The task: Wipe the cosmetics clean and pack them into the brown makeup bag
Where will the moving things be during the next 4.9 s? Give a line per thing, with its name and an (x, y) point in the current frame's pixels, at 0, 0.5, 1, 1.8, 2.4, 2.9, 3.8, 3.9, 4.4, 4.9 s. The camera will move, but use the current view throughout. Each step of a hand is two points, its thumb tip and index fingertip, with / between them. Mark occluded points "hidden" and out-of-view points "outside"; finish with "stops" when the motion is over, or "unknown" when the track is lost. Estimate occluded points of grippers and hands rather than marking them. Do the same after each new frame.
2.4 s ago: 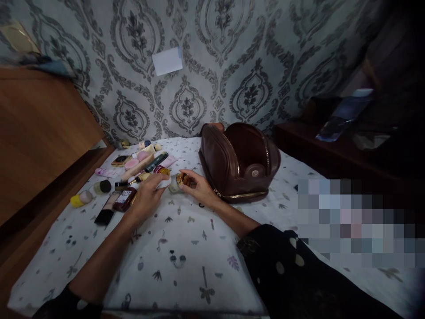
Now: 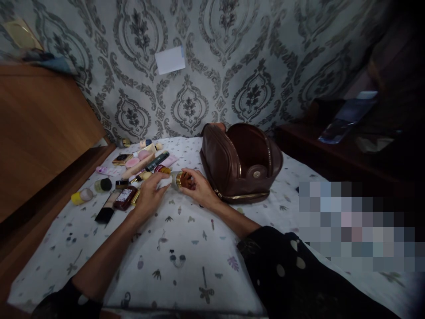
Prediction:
frosted jar with gold lid: (178, 180) (177, 180) (177, 183) (177, 188) (176, 185) (176, 187) (176, 185) (177, 186) (178, 185) (177, 182)
right hand: (180, 189)/(180, 171) (178, 188)/(183, 177) (177, 186)/(186, 182) (177, 192)/(183, 185) (179, 193)/(179, 182) (177, 190)/(181, 184) (179, 195)/(180, 180) stops

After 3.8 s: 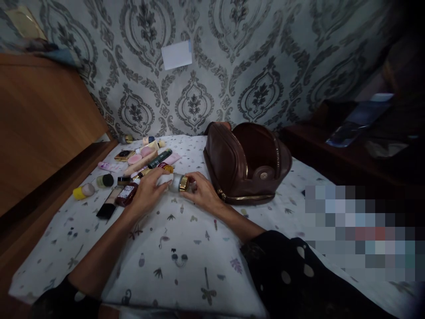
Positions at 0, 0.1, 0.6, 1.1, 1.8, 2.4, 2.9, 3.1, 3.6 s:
white wipe: (166, 180) (170, 182) (172, 184) (168, 180) (172, 185) (170, 183) (161, 188) stops
left hand: (171, 181)/(172, 177) (174, 184)/(175, 178) (175, 185)/(175, 180) (171, 182)/(170, 177) (177, 186)/(177, 183) (174, 185)/(171, 183) (167, 182)/(166, 179) (168, 179)/(167, 176) (167, 190)/(169, 187)
right hand: (181, 193)/(183, 178) (179, 193)/(183, 179) (182, 192)/(184, 177) (183, 188)/(186, 177) (185, 183)/(185, 176) (183, 185)/(186, 174) (183, 193)/(184, 179) stops

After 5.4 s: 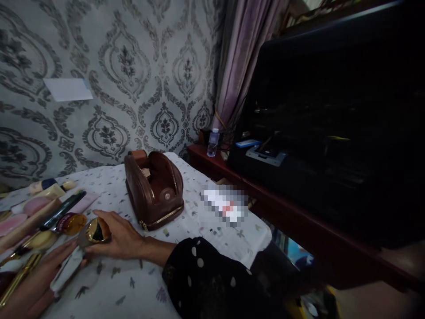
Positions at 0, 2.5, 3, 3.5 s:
white wipe: (67, 269) (72, 267) (67, 263) outside
left hand: (87, 246)/(86, 236) (83, 233)/(91, 240) (74, 236)/(91, 231) outside/(2, 209)

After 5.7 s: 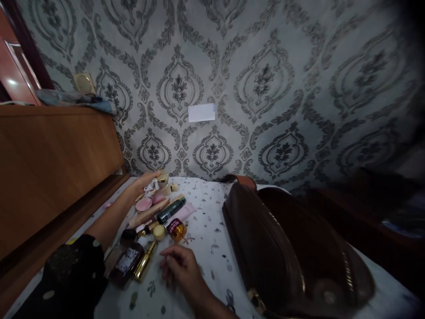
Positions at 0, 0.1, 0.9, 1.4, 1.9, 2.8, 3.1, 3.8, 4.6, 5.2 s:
frosted jar with gold lid: (163, 179) (166, 191) (189, 285) (195, 290) (193, 296) (185, 311) (184, 318) outside outside outside
white wipe: (152, 187) (157, 196) (179, 281) (189, 276) (184, 291) outside outside outside outside (161, 316)
left hand: (163, 172)/(163, 178) (168, 181)/(167, 184) (197, 291)/(189, 273) (194, 276)/(196, 264) (202, 260)/(194, 270) (191, 259)/(184, 279) (187, 283)/(187, 285) (199, 274)/(191, 294) outside/(191, 299) outside/(178, 291)
right hand: (162, 255)/(161, 256) (165, 251)/(165, 247) (188, 306)/(189, 267) (189, 304)/(194, 266) (188, 307)/(196, 277) outside/(188, 291) outside/(187, 303) outside/(185, 303) outside/(187, 313) outside/(185, 307)

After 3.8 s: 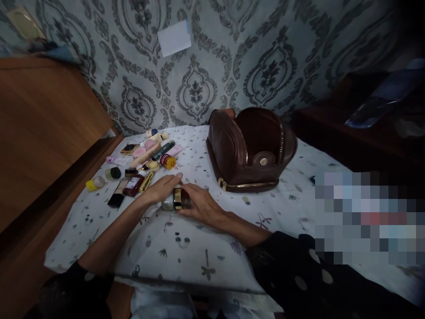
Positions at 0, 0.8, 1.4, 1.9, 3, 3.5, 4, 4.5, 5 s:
frosted jar with gold lid: (173, 199) (175, 200) (171, 200) (172, 194) (174, 193) (177, 183) (176, 191) (179, 183) (179, 191)
white wipe: (168, 198) (169, 196) (162, 199) (159, 196) (150, 193) (156, 190) (156, 188) (166, 205) (165, 191)
left hand: (182, 173)/(180, 188) (176, 200)/(177, 184) (173, 214)/(171, 188) (174, 210)/(172, 197) (159, 189)/(157, 185) (163, 190)/(161, 191) (159, 190)/(161, 188) (174, 206)/(170, 207) (160, 197)/(164, 193)
right hand: (176, 213)/(177, 192) (176, 211)/(178, 195) (176, 212)/(175, 192) (173, 208)/(176, 188) (178, 203)/(176, 186) (183, 188)/(181, 179) (180, 202)/(178, 184) (182, 193)/(183, 176) (180, 201)/(179, 178)

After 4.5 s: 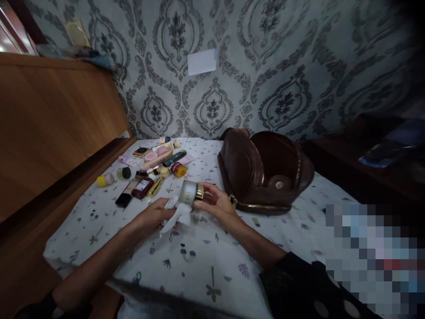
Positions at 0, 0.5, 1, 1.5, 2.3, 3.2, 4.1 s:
frosted jar with gold lid: (191, 192) (189, 201) (187, 201) (192, 195) (197, 195) (199, 199) (187, 208)
white wipe: (177, 213) (176, 198) (171, 200) (176, 196) (180, 198) (183, 203) (173, 196)
left hand: (186, 215)/(180, 216) (171, 204)/(175, 200) (174, 200)/(173, 200) (186, 196)/(184, 191) (182, 200)/(177, 203) (188, 202)/(179, 211) (182, 192)/(174, 199)
right hand: (194, 203)/(195, 186) (190, 211)/(191, 188) (185, 214)/(187, 193) (189, 205)/(193, 186) (191, 208)/(200, 188) (195, 206)/(194, 187) (192, 214)/(179, 196)

